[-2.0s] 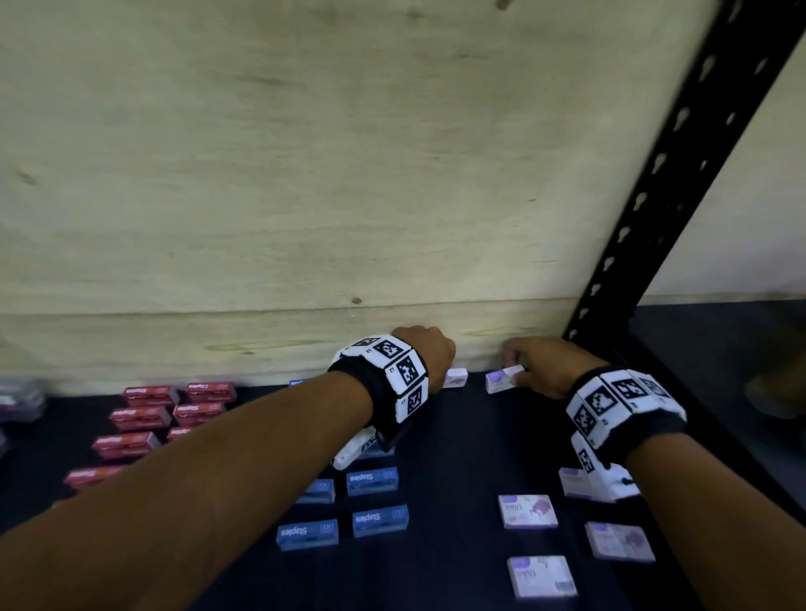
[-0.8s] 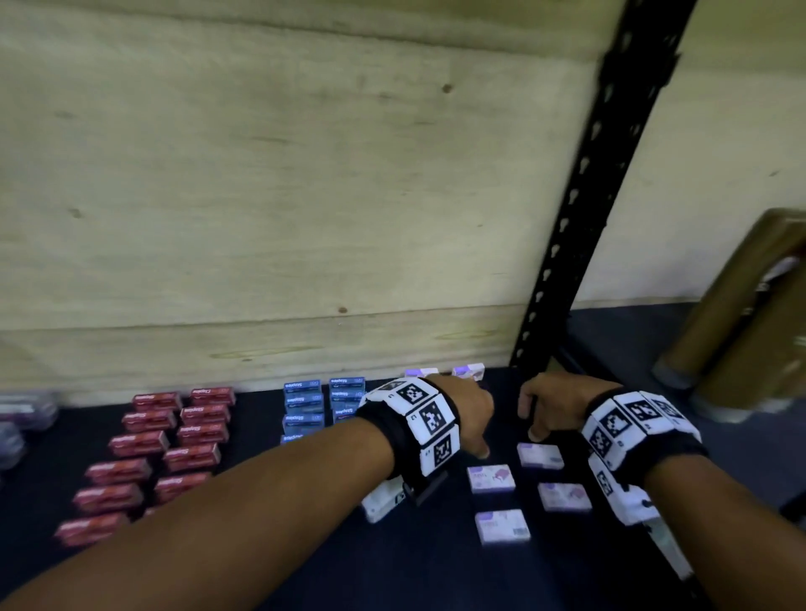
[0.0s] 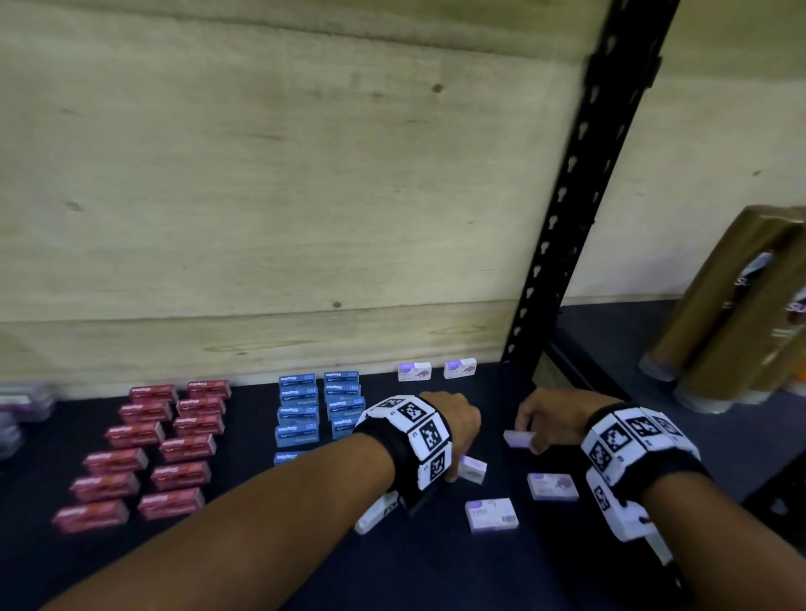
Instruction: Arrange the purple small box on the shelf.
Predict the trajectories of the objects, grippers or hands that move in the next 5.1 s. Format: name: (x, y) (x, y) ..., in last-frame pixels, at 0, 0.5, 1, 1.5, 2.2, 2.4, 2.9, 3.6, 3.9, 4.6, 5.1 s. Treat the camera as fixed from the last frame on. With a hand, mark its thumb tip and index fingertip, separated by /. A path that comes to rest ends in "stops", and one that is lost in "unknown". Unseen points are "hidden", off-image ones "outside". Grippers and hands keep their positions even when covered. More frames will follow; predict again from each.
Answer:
small purple and white box: (472, 469) (449, 431) (435, 396) (434, 390) stops
small purple and white box: (519, 438) (510, 427) (477, 392) (466, 385) stops
small purple and white box: (491, 514) (491, 514) (491, 514) (491, 514) (491, 514) (491, 514) (491, 514) (490, 499) (460, 465) (431, 409) (429, 405)
small purple and white box: (552, 486) (552, 486) (552, 486) (552, 486) (552, 486) (552, 486) (552, 486) (542, 492) (518, 468) (480, 402) (476, 399)
left hand: (448, 478)/(451, 447) (425, 427)/(426, 415) (407, 396)/(411, 391) (408, 396)/(405, 385) (410, 389)/(408, 377) (407, 402)/(403, 385) (462, 425)/(446, 405) (474, 511)/(468, 484) (455, 461)/(435, 450) (419, 401)/(416, 399) (418, 395)/(416, 384)
right hand: (534, 451)/(520, 441) (527, 438)/(521, 426) (489, 396)/(488, 389) (478, 384)/(476, 374) (478, 382)/(476, 372) (479, 388)/(476, 369) (518, 443)/(514, 427) (562, 499)/(538, 485) (529, 475)/(520, 460) (486, 405)/(485, 400) (485, 401)/(479, 389)

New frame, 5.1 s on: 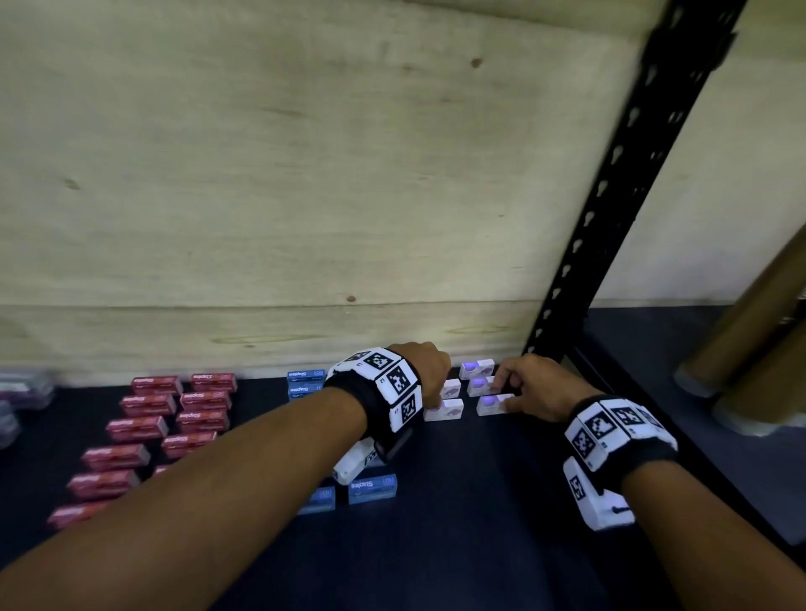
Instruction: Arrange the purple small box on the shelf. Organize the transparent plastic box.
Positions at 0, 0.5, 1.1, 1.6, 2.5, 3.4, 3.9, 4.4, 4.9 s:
left hand: (434, 398)/(432, 386) (329, 372)/(323, 360) outside outside outside outside outside outside outside
right hand: (503, 406)/(497, 394) (402, 374)/(402, 366) outside/(3, 464) outside outside outside outside outside outside

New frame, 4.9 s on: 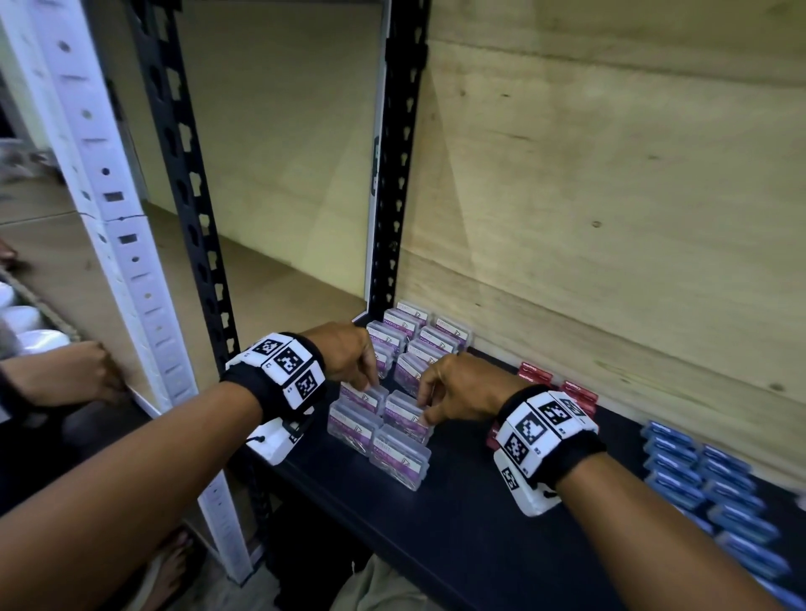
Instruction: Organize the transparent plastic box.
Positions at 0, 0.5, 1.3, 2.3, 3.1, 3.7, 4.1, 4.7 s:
clear plastic box with purple label: (407, 415) (412, 431) stops
clear plastic box with purple label: (382, 357) (382, 357) (375, 358) (380, 390) stops
clear plastic box with purple label: (409, 373) (409, 373) (413, 377) (421, 412) (426, 419) stops
clear plastic box with purple label: (387, 336) (387, 336) (387, 336) (387, 336) (387, 336) (390, 345) (390, 350) (390, 372)
clear plastic box with purple label: (424, 354) (424, 354) (424, 354) (424, 354) (424, 354) (426, 360) (426, 363) (427, 388)
left hand: (371, 387)/(378, 384) (371, 398)/(382, 395) (374, 356)/(384, 345) (382, 386)/(393, 382) (398, 353)/(397, 347) (399, 337)/(400, 332) (397, 345)/(402, 338) (402, 367)/(407, 363)
right hand: (420, 423)/(420, 409) (423, 442)/(423, 426) (422, 380)/(423, 367) (434, 423)/(430, 408) (441, 379)/(441, 373) (436, 357)/(437, 350) (437, 361)/(434, 353) (440, 389)/(438, 381)

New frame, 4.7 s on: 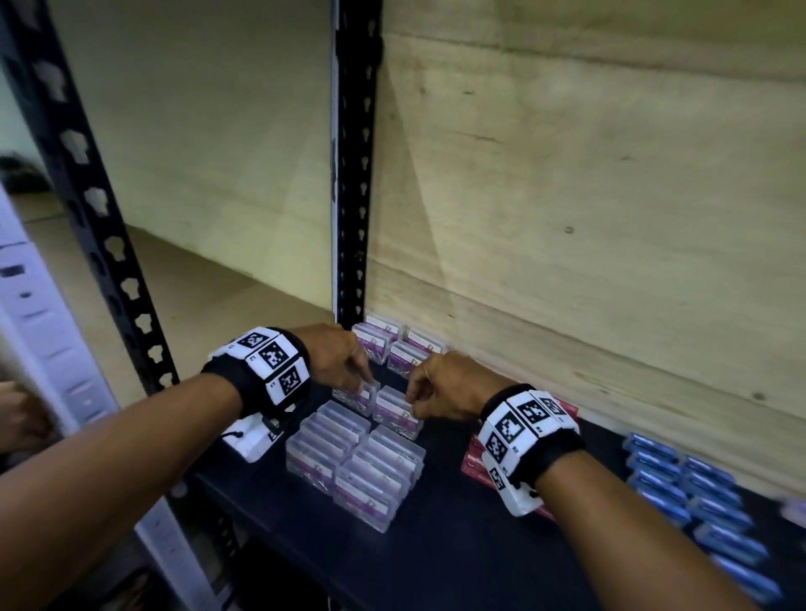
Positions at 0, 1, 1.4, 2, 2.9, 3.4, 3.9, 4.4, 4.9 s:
clear plastic box with purple label: (397, 412) (405, 432) stops
clear plastic box with purple label: (370, 341) (370, 341) (370, 341) (371, 346) (371, 375) (370, 390) stops
clear plastic box with purple label: (405, 358) (405, 358) (405, 358) (408, 361) (411, 391) (415, 411) (415, 416) stops
left hand: (367, 391)/(374, 385) (368, 408)/(374, 408) (374, 365)/(375, 359) (366, 339)/(381, 330) (369, 361)/(383, 359) (367, 378)/(383, 380) (367, 391)/(380, 390) (384, 361)/(385, 356) (382, 335)/(392, 309)
right hand: (410, 414)/(407, 405) (419, 441)/(414, 430) (420, 390)/(422, 389) (413, 358)/(415, 346) (423, 389)/(418, 380) (427, 414)/(421, 405) (430, 423)/(423, 412) (428, 375)/(429, 373) (433, 345)/(434, 324)

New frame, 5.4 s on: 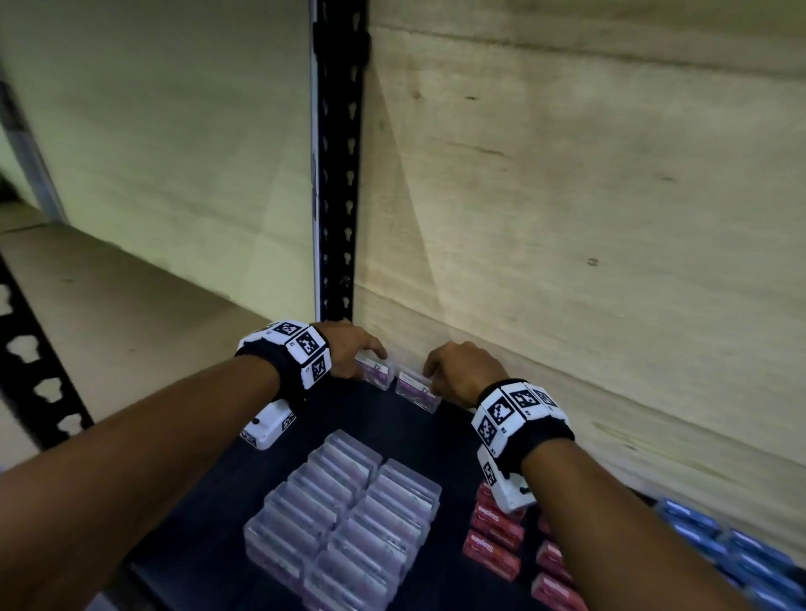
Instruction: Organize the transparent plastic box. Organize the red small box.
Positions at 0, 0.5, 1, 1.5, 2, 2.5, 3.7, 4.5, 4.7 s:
clear plastic box with purple label: (374, 370) (374, 390) (371, 423) (371, 443) (373, 451) hidden hidden (369, 454) (369, 454)
clear plastic box with purple label: (418, 391) (415, 409) (416, 445) (419, 473) (423, 483) (432, 511) stops
small red staples box: (491, 556) (491, 556) (491, 556) (491, 556) (491, 556) (491, 556) (502, 606) outside outside
small red staples box: (557, 595) (557, 595) (557, 595) (557, 595) (557, 595) (557, 595) (564, 602) outside outside
left hand: (368, 372)/(388, 351) (367, 387)/(388, 375) (365, 415)/(387, 403) (362, 441)/(383, 431) (362, 449)/(382, 440) (486, 503)/(477, 487) (501, 605)/(503, 595) outside outside
right hand: (435, 386)/(427, 374) (433, 408)/(424, 393) (429, 442)/(422, 426) (437, 469)/(425, 456) (439, 478)/(427, 464) (534, 522)/(537, 518) outside/(581, 588) outside outside

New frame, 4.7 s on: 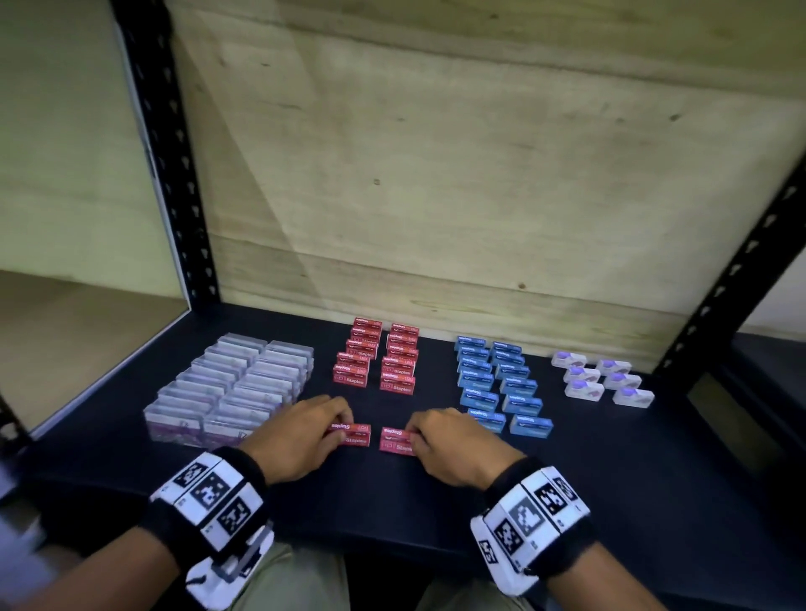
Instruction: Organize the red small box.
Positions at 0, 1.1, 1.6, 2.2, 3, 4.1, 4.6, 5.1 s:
small red staples box: (350, 375) (350, 375) (350, 375) (353, 377) (355, 390) (345, 427) (355, 429) (359, 430)
small red staples box: (397, 383) (397, 383) (397, 383) (396, 383) (394, 391) (401, 434) (394, 435) (386, 434)
left hand: (348, 432)/(350, 425) (346, 440)/(353, 426) (356, 424)/(356, 390) (336, 371)/(347, 361) (340, 389)/(349, 377) (320, 442)/(349, 417) (344, 449)/(358, 422) (350, 446)/(362, 423)
right hand: (413, 433)/(408, 437) (402, 443)/(400, 437) (393, 438)/(399, 424) (406, 381)/(409, 370) (405, 395)/(403, 392) (425, 448)/(403, 426) (399, 462)/(393, 435) (394, 458)/(385, 434)

